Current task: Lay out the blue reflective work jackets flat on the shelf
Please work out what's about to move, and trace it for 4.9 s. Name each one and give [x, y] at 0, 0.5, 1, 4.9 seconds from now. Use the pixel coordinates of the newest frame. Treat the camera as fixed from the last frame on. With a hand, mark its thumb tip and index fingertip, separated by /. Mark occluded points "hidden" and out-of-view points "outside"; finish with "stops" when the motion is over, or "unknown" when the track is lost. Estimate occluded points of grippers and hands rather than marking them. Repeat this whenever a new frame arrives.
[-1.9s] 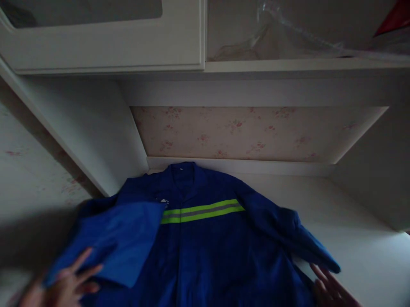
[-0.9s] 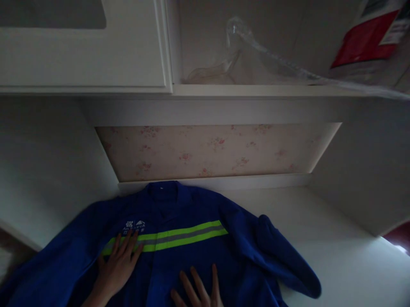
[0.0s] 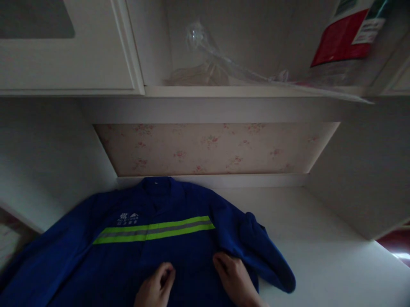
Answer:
blue work jacket with continuous reflective stripe: [157, 258] [157, 258] [157, 258] [199, 282]
right hand: [214, 256]/[211, 264] [212, 256]/[209, 264] [213, 256]/[209, 263] outside

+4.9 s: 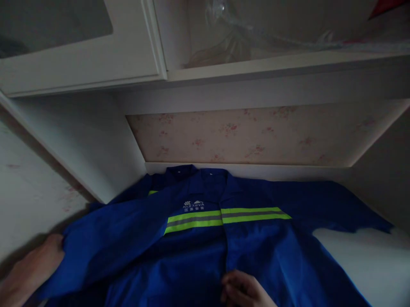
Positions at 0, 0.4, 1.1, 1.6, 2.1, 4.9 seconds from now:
blue work jacket with continuous reflective stripe: [215, 252] [219, 249] [228, 244] [228, 243] [232, 247] [230, 262]
right hand: [227, 285]/[221, 285] [232, 288]/[201, 269] [305, 292]/[292, 272] [352, 202]/[343, 204] [298, 236]/[284, 218] [339, 218]/[332, 209]

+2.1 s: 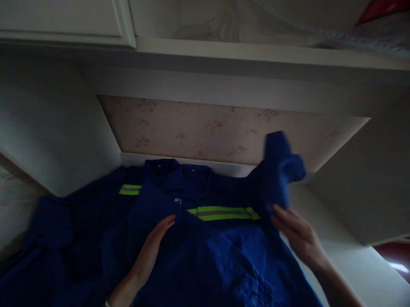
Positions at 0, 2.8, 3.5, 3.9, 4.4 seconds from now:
blue work jacket with continuous reflective stripe: [202, 247] [194, 303] [191, 255] [291, 226] [297, 228]
left hand: [163, 221]/[174, 215] [112, 214]/[110, 201] [121, 241]/[123, 229] [207, 210]/[205, 199] [197, 275]/[214, 252]
right hand: [265, 235]/[255, 218] [301, 218]/[296, 209] [260, 223]/[260, 215] [342, 182]/[363, 170] [271, 237]/[268, 223]

